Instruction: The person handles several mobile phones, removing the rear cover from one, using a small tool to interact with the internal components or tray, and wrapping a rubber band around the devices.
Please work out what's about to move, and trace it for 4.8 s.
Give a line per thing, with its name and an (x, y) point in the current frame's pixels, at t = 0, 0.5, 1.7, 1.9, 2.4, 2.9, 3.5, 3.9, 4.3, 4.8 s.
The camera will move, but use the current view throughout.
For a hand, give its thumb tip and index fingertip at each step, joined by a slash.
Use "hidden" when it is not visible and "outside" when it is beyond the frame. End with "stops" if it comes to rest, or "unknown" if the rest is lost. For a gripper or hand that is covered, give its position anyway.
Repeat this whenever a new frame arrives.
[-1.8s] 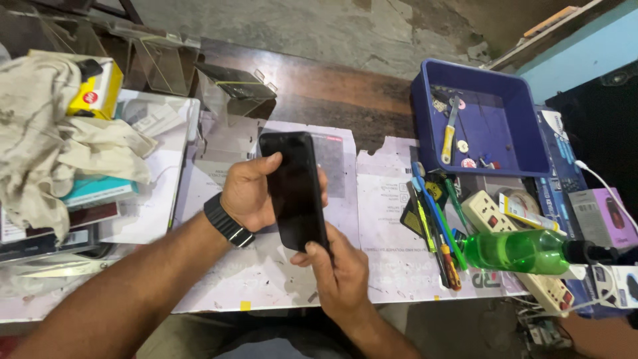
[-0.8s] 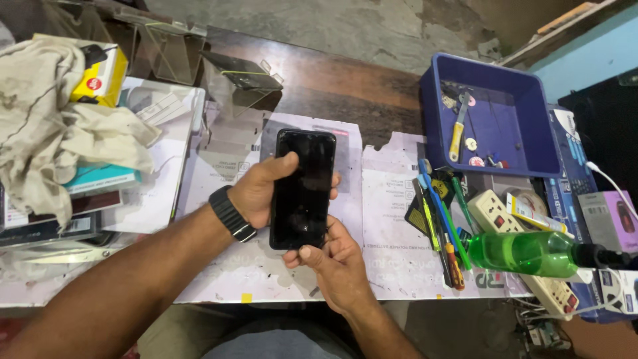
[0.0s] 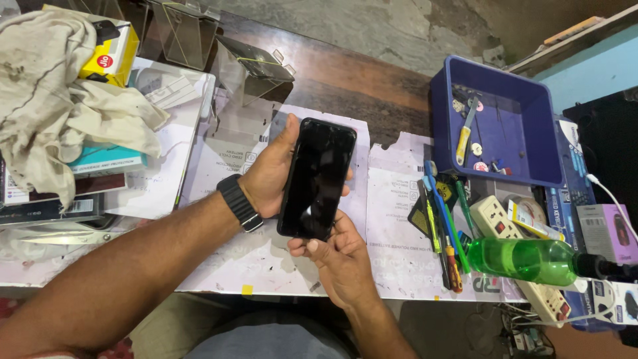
left hand: (287, 113)/(347, 140) (286, 113)/(348, 137) (289, 113)/(352, 146) (291, 115)/(352, 150) (290, 122)/(345, 148) (294, 130)/(344, 156) (288, 119)/(349, 150) (287, 120)/(349, 147) (290, 120)/(347, 148) (290, 119)/(346, 153)

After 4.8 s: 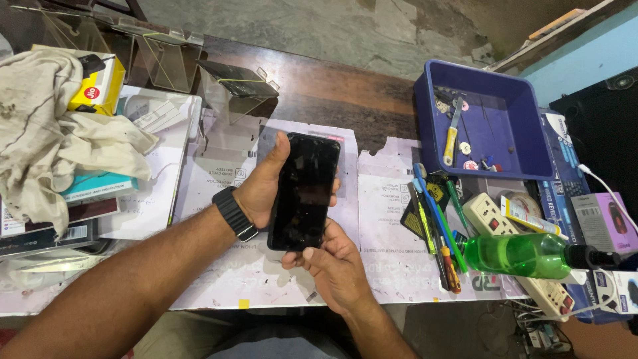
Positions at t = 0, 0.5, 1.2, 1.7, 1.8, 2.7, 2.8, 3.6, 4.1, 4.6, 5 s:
left hand: (275, 132)/(333, 161) (279, 141)/(329, 166) (279, 143)/(329, 170) (279, 142)/(329, 169) (280, 143)/(329, 169) (282, 141)/(330, 167) (282, 142)/(330, 167) (283, 143)/(330, 169) (269, 130)/(336, 153) stops
right hand: (307, 248)/(299, 225) (306, 247)/(298, 225) (306, 249)/(297, 224) (305, 249)/(296, 223) (305, 248)/(297, 224) (303, 252)/(296, 221) (303, 253)/(297, 221) (303, 255)/(297, 222) (337, 223)/(301, 220) (354, 219)/(302, 220) (352, 219)/(301, 220)

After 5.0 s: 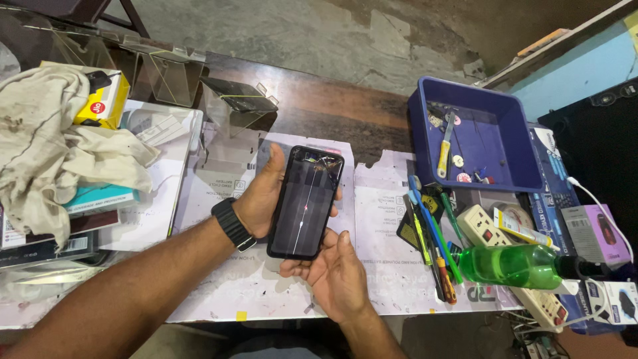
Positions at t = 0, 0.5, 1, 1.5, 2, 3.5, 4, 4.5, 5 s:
left hand: (269, 144)/(335, 166) (269, 144)/(335, 167) (270, 144)/(334, 164) (271, 144)/(334, 164) (271, 143)/(335, 165) (314, 172)/(316, 158) (291, 164)/(336, 171) (290, 161)/(335, 176) (288, 159)/(332, 173)
right hand: (349, 230)/(298, 231) (347, 232)/(297, 233) (345, 232)/(298, 232) (345, 230)/(298, 231) (346, 231)/(298, 231) (313, 248)/(308, 227) (277, 263)/(287, 233) (270, 270)/(322, 231) (268, 278)/(308, 231)

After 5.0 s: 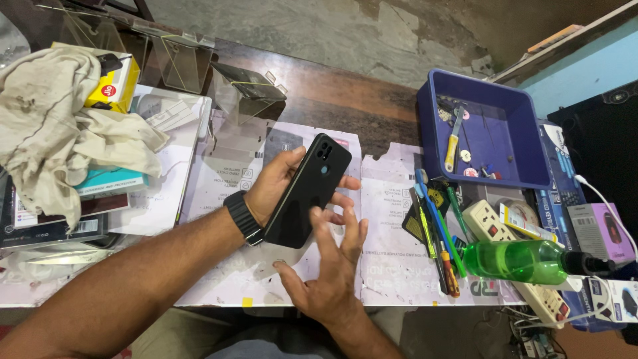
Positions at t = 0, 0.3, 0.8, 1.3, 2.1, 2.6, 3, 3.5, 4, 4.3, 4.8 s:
teal smartphone with cracked screen: (308, 191) (318, 196) (333, 199) (333, 199) (331, 200) (330, 199) (332, 200) (321, 205) (323, 205) (322, 203) (343, 182)
black phone case: (308, 191) (318, 196) (333, 199) (333, 199) (331, 200) (330, 199) (332, 200) (321, 205) (323, 205) (322, 203) (343, 182)
left hand: (299, 144)/(343, 160) (315, 155)/(329, 154) (322, 161)/(329, 165) (320, 159)/(329, 164) (321, 160)/(329, 165) (320, 160)/(329, 165) (324, 163)/(326, 167) (316, 172)/(314, 154) (314, 172)/(316, 154) (313, 165)/(317, 157) (323, 165)/(336, 147)
right hand: (277, 263)/(319, 217) (289, 248)/(333, 208) (358, 216)/(360, 194) (356, 216)/(359, 192) (354, 218)/(362, 192) (353, 217)/(362, 192) (355, 216)/(362, 193) (450, 230)/(456, 225) (441, 230)/(445, 224) (400, 222)/(411, 207) (321, 215)/(375, 157)

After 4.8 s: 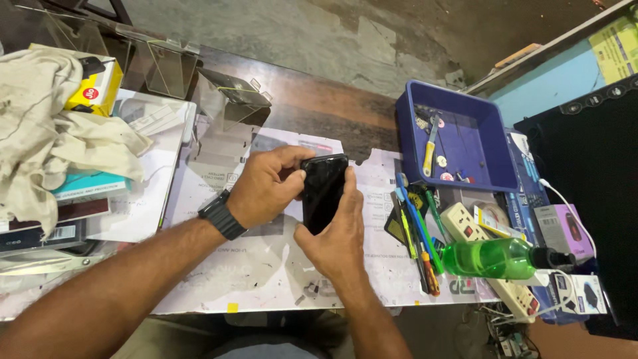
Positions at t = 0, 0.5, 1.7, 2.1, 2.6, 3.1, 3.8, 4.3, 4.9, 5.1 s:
teal smartphone with cracked screen: (323, 191) (323, 189) (343, 195) (342, 206) (335, 216) (336, 216) (334, 212) (312, 217) (316, 213) (320, 216)
black phone case: (323, 191) (321, 187) (294, 191) (277, 196) (194, 183) (185, 172) (189, 153) (212, 159) (190, 184) (190, 184)
left hand: (303, 175)/(316, 158) (300, 169)/(312, 158) (284, 146)/(301, 135) (287, 145)/(285, 144) (218, 139)/(206, 128) (241, 205)/(230, 193) (201, 190)/(175, 170) (219, 202)/(190, 172) (264, 223)/(250, 208) (307, 217)/(299, 205)
right hand: (301, 224)/(354, 167) (308, 223)/(354, 165) (363, 188)/(365, 196) (370, 191)/(359, 181) (360, 196)/(348, 188) (364, 197)/(350, 185) (334, 178)/(342, 168) (299, 176)/(316, 163) (313, 203)/(333, 171) (324, 217)/(332, 185)

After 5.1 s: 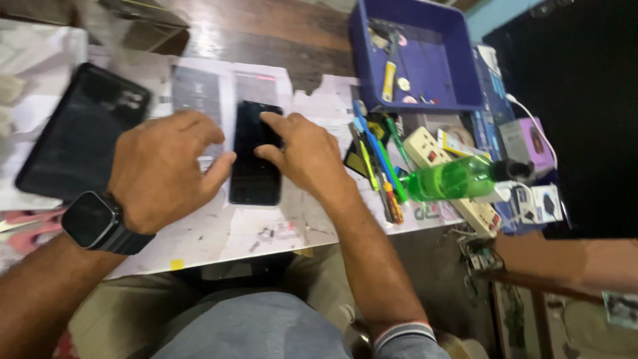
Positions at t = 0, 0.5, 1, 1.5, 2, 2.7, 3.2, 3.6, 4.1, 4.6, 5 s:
teal smartphone with cracked screen: (256, 154) (256, 141) stops
thin lime-green screwdriver: (368, 165) (368, 165) (368, 165) (368, 165) (368, 165) (368, 165) (368, 165) (344, 146) (323, 143) stops
orange and red screwdriver: (392, 199) (392, 199) (392, 199) (392, 199) (392, 199) (392, 199) (384, 187) (380, 166) stops
left hand: (229, 155)/(217, 142) (263, 128)/(253, 122) (236, 201)/(298, 195) (356, 294)/(363, 267) (269, 177)/(249, 116) (264, 179)/(248, 115) (282, 186)/(280, 126) (339, 218)/(357, 181) (356, 209)/(373, 177) (359, 208)/(368, 178) (360, 207)/(368, 179)
right hand: (261, 154)/(267, 117) (293, 212)/(296, 172) (199, 266)/(183, 202) (212, 258)/(202, 230) (360, 181)/(371, 167) (376, 199)/(385, 187) (380, 201)/(395, 188) (386, 193)/(394, 189) (384, 211)/(395, 196) (385, 214)/(406, 201) (385, 197)/(411, 193)

